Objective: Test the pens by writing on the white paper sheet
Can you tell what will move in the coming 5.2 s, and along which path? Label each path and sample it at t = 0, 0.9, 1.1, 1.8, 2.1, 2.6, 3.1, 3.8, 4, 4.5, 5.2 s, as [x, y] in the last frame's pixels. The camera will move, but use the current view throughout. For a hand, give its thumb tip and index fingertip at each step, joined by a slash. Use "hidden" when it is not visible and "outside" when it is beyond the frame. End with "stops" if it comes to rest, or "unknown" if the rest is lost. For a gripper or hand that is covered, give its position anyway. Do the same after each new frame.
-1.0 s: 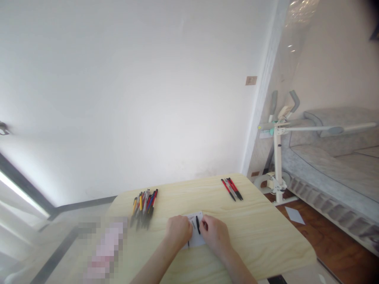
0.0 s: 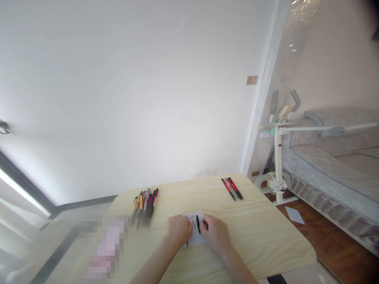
left hand: [190, 220]/[186, 226] [178, 216]/[175, 224] [175, 216]/[173, 224] [170, 220]/[170, 223] [170, 218]/[170, 224] [174, 220]/[170, 227] [176, 223]/[171, 230] [178, 224]/[172, 232] [178, 225]/[173, 232] [177, 226]/[173, 233] [175, 224]/[172, 230]

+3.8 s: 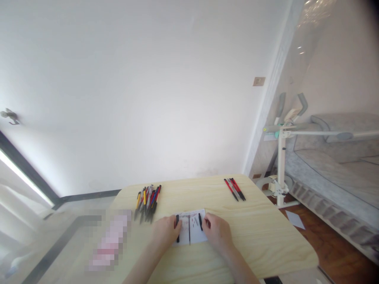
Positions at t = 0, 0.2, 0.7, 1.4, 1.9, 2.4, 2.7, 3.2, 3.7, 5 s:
black pen barrel: [178, 228] [178, 228] [177, 227] [177, 226] [176, 226] [177, 224] [177, 221] [177, 221] [176, 221] [158, 233]
left hand: [180, 221]/[175, 228] [181, 221]/[175, 228] [180, 222]/[175, 229] [178, 220]/[174, 226] [178, 220]/[174, 226] [178, 222]/[173, 226] [177, 222]/[173, 225] [176, 222]/[173, 225] [175, 222]/[173, 227] [165, 229]/[168, 224]
right hand: [207, 220]/[207, 226] [206, 220]/[206, 226] [207, 220]/[206, 226] [207, 220]/[207, 226] [207, 220]/[206, 226] [206, 220]/[206, 226] [206, 220]/[206, 226] [206, 220]/[206, 226] [206, 220]/[206, 227] [194, 224]/[190, 225]

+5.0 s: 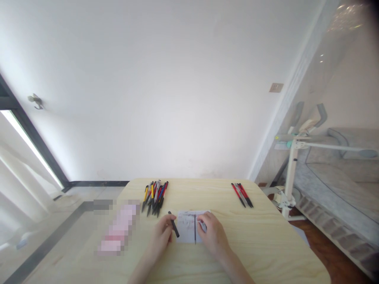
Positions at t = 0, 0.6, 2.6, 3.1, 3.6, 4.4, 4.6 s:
black pen barrel: [174, 226] [171, 223] [184, 233] [181, 238] [183, 238] [177, 230] [177, 230]
left hand: [173, 224]/[175, 219] [174, 222]/[174, 219] [173, 246]/[176, 241] [179, 248]/[183, 250] [181, 247]/[185, 247] [177, 243]/[179, 241] [177, 244]/[179, 243]
right hand: [202, 223]/[197, 223] [194, 226]/[189, 225] [181, 237]/[179, 237] [182, 236]/[180, 236] [185, 233]/[182, 232] [194, 225]/[189, 222] [191, 225]/[188, 222]

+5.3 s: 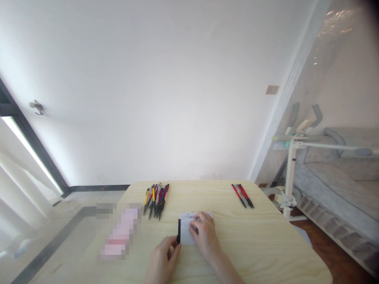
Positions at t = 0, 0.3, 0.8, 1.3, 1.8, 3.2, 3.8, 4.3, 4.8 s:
black pen barrel: [179, 231] [179, 231] [178, 231] [178, 231] [177, 231] [184, 235] stops
right hand: [192, 226]/[189, 228] [193, 226]/[189, 229] [193, 227]/[190, 229] [193, 226]/[190, 229] [194, 222]/[191, 224] [199, 219]/[196, 223] [197, 221]/[194, 224] [196, 222]/[193, 226] [196, 222]/[193, 228]

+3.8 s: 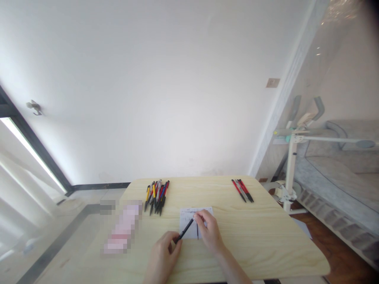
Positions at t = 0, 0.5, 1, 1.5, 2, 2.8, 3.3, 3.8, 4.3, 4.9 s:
black pen barrel: [185, 230] [185, 231] [186, 231] [185, 231] [185, 231] [183, 233] [184, 232] [179, 238] [181, 234] [179, 231]
right hand: [196, 216]/[194, 219] [196, 217]/[193, 221] [196, 217]/[193, 223] [196, 218]/[194, 225] [196, 219]/[193, 225] [192, 223]/[190, 222] [194, 218]/[192, 218] [187, 226]/[184, 225] [204, 212]/[202, 218] [204, 217]/[201, 221]

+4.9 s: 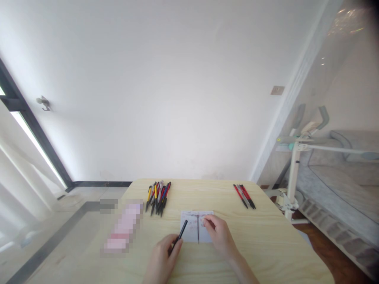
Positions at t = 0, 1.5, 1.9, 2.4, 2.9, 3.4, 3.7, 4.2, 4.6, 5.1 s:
thin pen ink refill: [198, 229] hidden hidden hidden hidden [196, 218] [197, 218] [200, 217] [203, 216] [200, 216]
right hand: [206, 220]/[202, 224] [196, 235]/[198, 238] [197, 236]/[198, 239] [198, 238]/[198, 241] [200, 230]/[199, 232] [202, 215]/[199, 216] [202, 212]/[197, 210] [204, 209]/[203, 210] [209, 205]/[208, 207] [205, 206]/[204, 207]

